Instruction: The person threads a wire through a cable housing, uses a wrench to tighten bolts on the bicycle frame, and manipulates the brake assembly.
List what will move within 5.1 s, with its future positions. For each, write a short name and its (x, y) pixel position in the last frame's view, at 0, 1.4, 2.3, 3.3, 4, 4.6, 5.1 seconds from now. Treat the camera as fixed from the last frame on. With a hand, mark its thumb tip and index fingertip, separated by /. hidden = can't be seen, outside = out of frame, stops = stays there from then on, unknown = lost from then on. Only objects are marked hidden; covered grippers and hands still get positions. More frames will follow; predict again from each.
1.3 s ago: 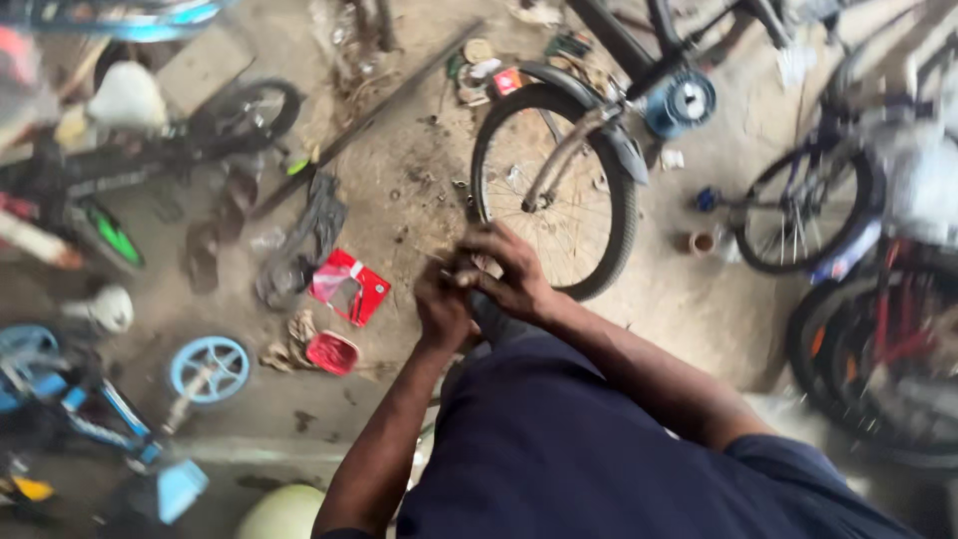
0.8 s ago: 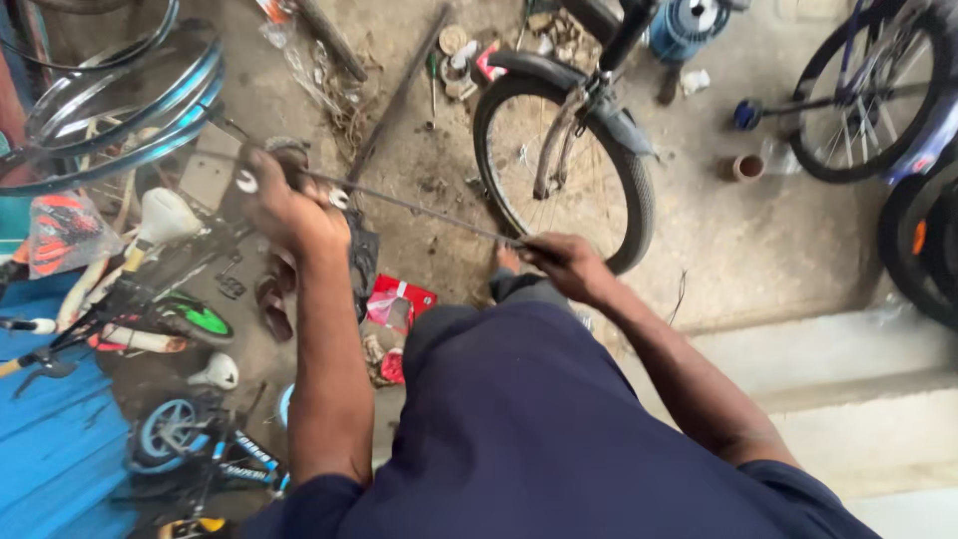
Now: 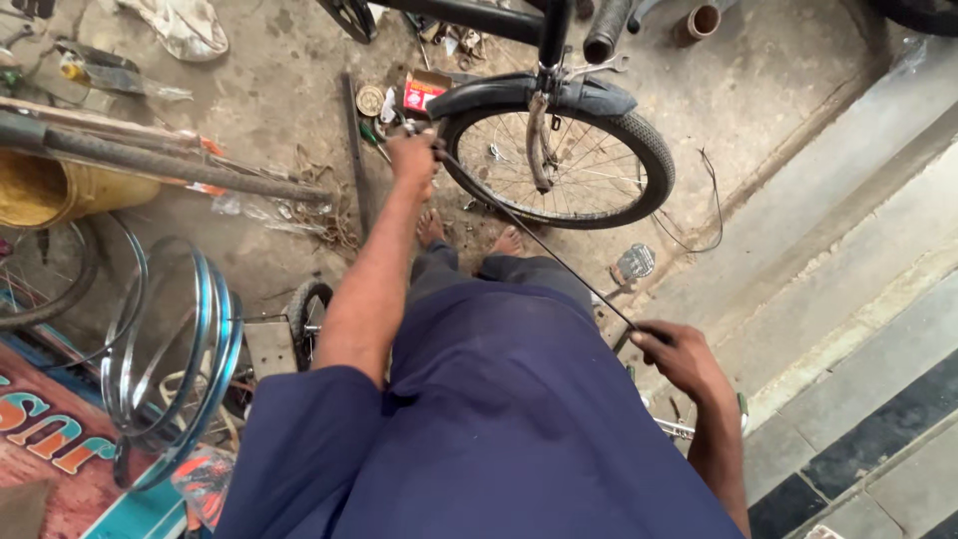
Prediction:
black cable housing: (539, 240) (583, 139) (590, 127) (587, 116) (578, 77) (591, 89) (537, 46)
small silver wrench: (413, 130) (499, 41) (488, 50) hidden hidden hidden hidden
left hand: (430, 134)/(427, 130) (515, 35)/(516, 31) (481, 21)/(486, 19) outside outside outside unknown
right hand: (638, 337)/(636, 329) (633, 249)/(639, 248) (639, 169)/(640, 158) (614, 170)/(619, 161) (638, 153)/(641, 141) (640, 144)/(642, 134) (566, 82)/(571, 70)

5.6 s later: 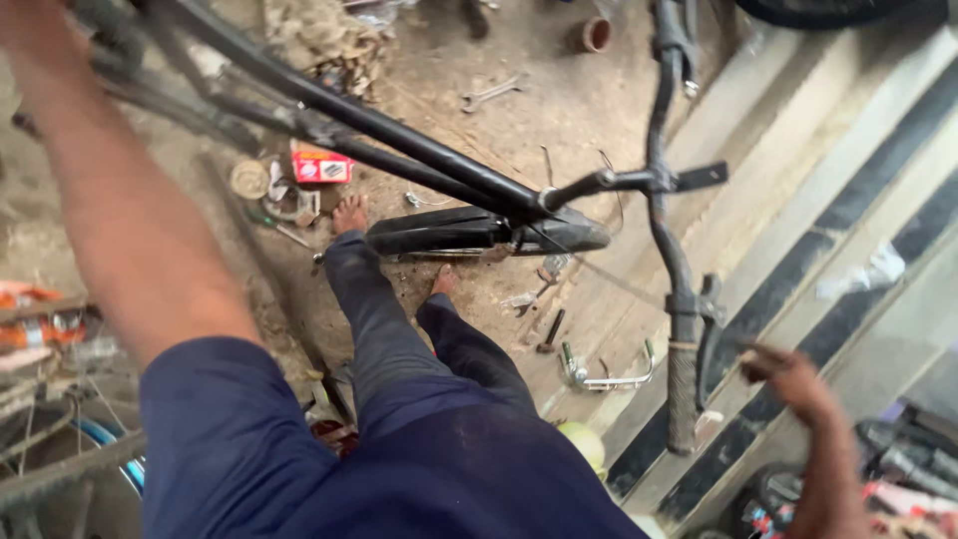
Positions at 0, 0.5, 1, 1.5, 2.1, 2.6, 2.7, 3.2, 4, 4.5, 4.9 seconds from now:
black cable housing: (576, 258) (632, 267) (615, 220) (480, 169) hidden hidden hidden hidden hidden hidden hidden
small silver wrench: hidden (197, 201) (264, 411) (285, 438) (326, 390) (317, 386) (315, 386) (305, 382) (390, 369) (463, 346) (506, 207)
oil bottle with red cap: hidden hidden hidden hidden hidden hidden hidden (311, 306) (584, 386) (658, 385) (697, 355)
left hand: outside (206, 176)/(194, 176) (283, 411)/(271, 408) (293, 436)/(284, 445) (330, 393)/(323, 392) (319, 390)/(311, 385) (320, 392)/(312, 387) (304, 378)/(296, 373) (399, 379)/(386, 363) (477, 347)/(466, 339) (520, 203)/(509, 193)
right hand: (749, 359)/(738, 344) (707, 121)/(710, 104) (740, 146)/(743, 140) (518, 378)/(517, 374) (333, 251)/(336, 241) (283, 86)/(285, 65) unknown

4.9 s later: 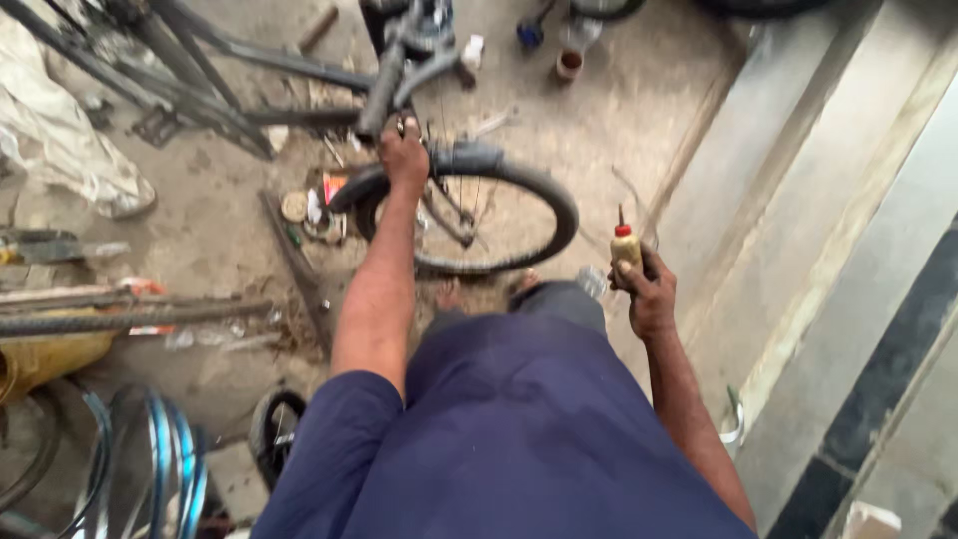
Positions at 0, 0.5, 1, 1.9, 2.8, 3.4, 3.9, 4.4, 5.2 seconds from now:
small silver wrench: (403, 129) (466, 68) (485, 15) (480, 17) (517, 73) (535, 259) (509, 425) outside outside
oil bottle with red cap: (626, 255) (592, 16) outside outside outside (564, 221) (527, 417) outside (383, 472)
thin steel brake wire: hidden (447, 28) (475, 11) (479, 23) (468, 29) (499, 185) (479, 347) (439, 456) (434, 479)
left hand: (409, 120)/(406, 120) (473, 50)/(474, 57) outside outside (467, 47)/(480, 54) (504, 230)/(512, 234) (481, 404)/(490, 409) (441, 538)/(449, 538) outside
right hand: (625, 261)/(626, 238) (592, 38)/outside outside outside outside (564, 238)/(559, 206) (533, 422)/(516, 415) outside (398, 481)/(392, 457)

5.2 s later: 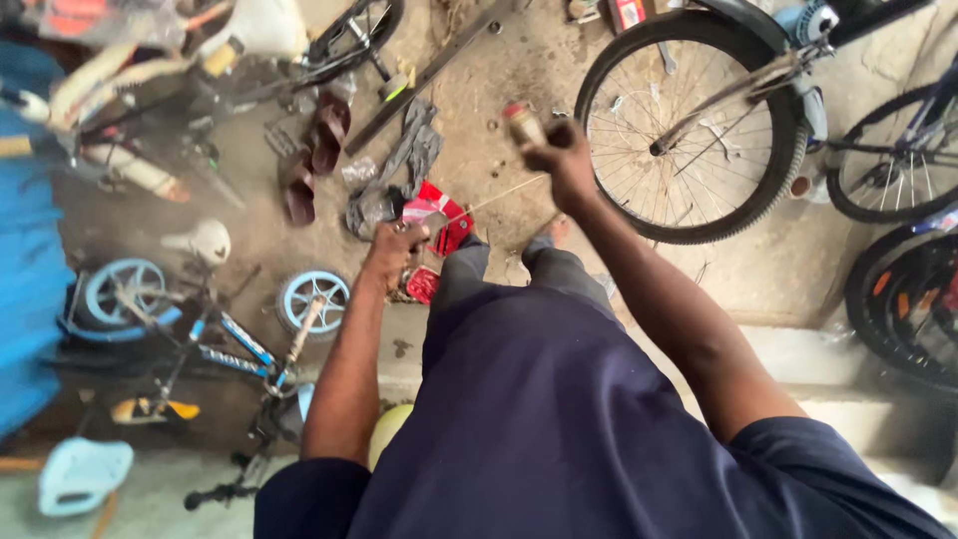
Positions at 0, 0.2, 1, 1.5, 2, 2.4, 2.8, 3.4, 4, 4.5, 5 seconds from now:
black cable housing: hidden hidden hidden hidden (842, 113) (923, 124) (922, 125) (915, 125) (914, 129) (888, 132) (897, 131)
small silver wrench: (404, 247) (425, 225) (636, 189) (685, 118) (797, 186) (872, 195) (867, 201) (863, 194) (870, 203) (846, 210) (852, 211)
oil bottle with red cap: (525, 129) (592, 77) hidden hidden hidden hidden hidden hidden hidden hidden hidden
thin steel brake wire: (501, 195) (527, 191) (732, 240) (822, 350) (853, 284) (921, 243) (905, 247) (891, 243) (893, 251) (914, 249) (911, 248)
left hand: (424, 232)/(421, 237) (447, 231)/(440, 239) (648, 206)/(639, 206) (694, 134)/(691, 116) (821, 184)/(818, 186) (909, 185)/(901, 194) (906, 193)/(895, 197) (898, 199)/(889, 196) (913, 200)/(895, 197) (882, 193)/(876, 201) (891, 196)/(883, 202)
right hand: (527, 149)/(543, 133) (593, 99)/(606, 83) (745, 266)/(749, 262) (890, 402)/(889, 396) (876, 299)/(888, 293) (915, 269)/(922, 263) (901, 270)/(905, 265) (890, 266)/(890, 261) (894, 261)/(895, 258) (910, 267)/(915, 266) (907, 266)/(910, 262)

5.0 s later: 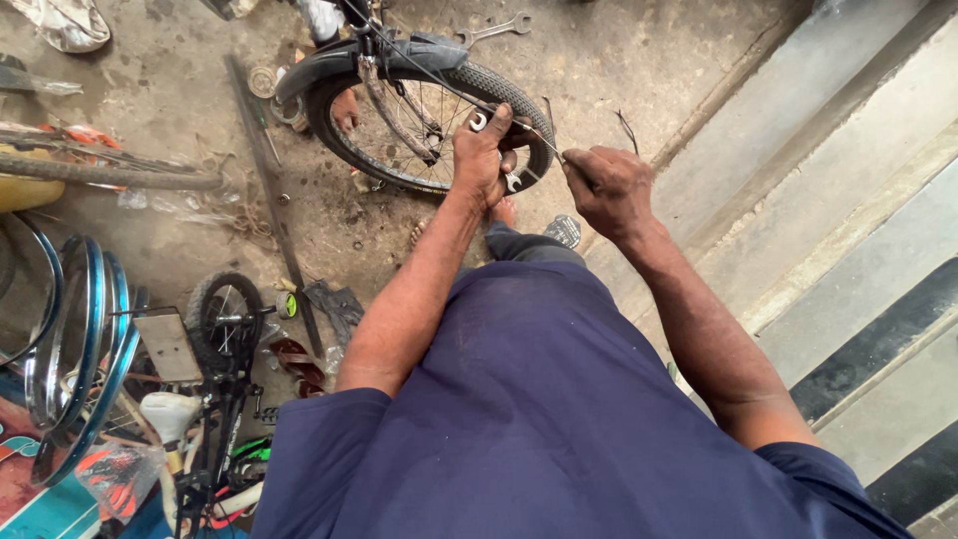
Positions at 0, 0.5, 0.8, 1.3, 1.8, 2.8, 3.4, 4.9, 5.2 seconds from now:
black cable housing: (431, 76) (436, 73) (413, 86) (322, 103) (335, 116) (368, 126) (399, 86) (401, 30) (410, 33)
small silver wrench: (495, 153) (497, 154) (480, 155) (413, 155) (398, 142) (449, 103) outside outside outside
thin steel brake wire: (551, 148) (548, 146) (518, 139) (479, 127) (457, 97) outside outside outside outside
left hand: (504, 107)/(510, 111) (511, 112)/(510, 115) (495, 116)/(492, 120) (421, 113)/(419, 122) (405, 99)/(408, 113) (400, 66)/(409, 73) outside outside outside
right hand: (568, 162)/(566, 157) (563, 161)/(564, 158) (529, 150)/(533, 135) (520, 144)/(516, 123) (499, 94)/(494, 87) outside outside outside outside

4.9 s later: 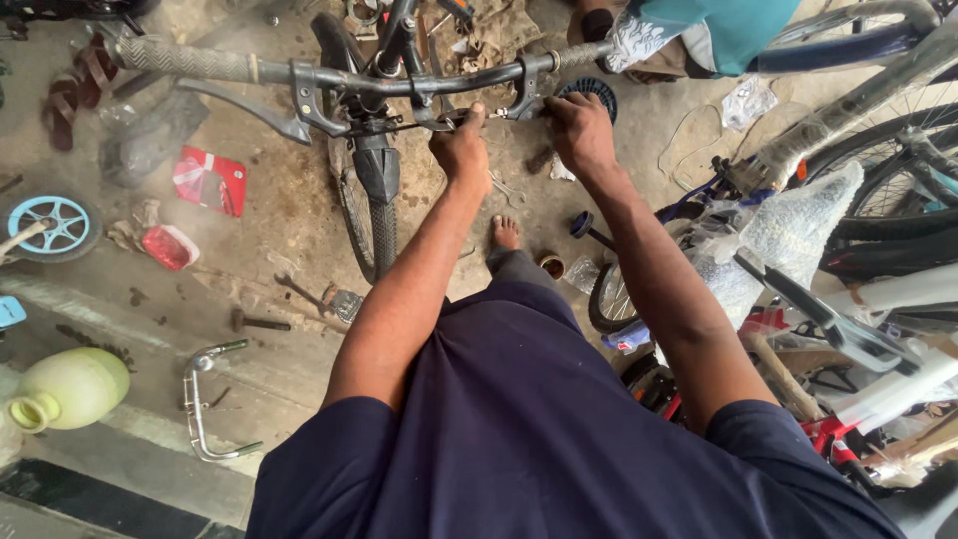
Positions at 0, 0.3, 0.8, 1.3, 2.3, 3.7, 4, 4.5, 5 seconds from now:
black cable housing: (392, 129) (390, 139) (392, 141) (361, 131) (392, 127) stops
small silver wrench: (454, 135) (456, 134) (465, 135) (389, 152) outside outside (41, 244) (68, 143) outside
thin steel brake wire: (501, 112) (504, 115) (512, 115) (450, 119) hidden hidden hidden hidden hidden
black bicycle: (382, 75) (382, 75) (382, 75) (382, 75) (381, 73) (415, 80) (424, 82) (403, 85) (425, 118)
left hand: (478, 106)/(473, 110) (474, 106)/(476, 116) (485, 102)/(485, 115) (402, 163)/(413, 144) (253, 64)/(251, 33) outside (62, 237)/(62, 241) (80, 139)/(79, 141) outside
right hand: (553, 122)/(545, 106) (551, 121)/(544, 107) (552, 117)/(543, 108) (425, 211)/(413, 159) outside/(291, 5) outside outside outside (369, 59)/(371, 72)

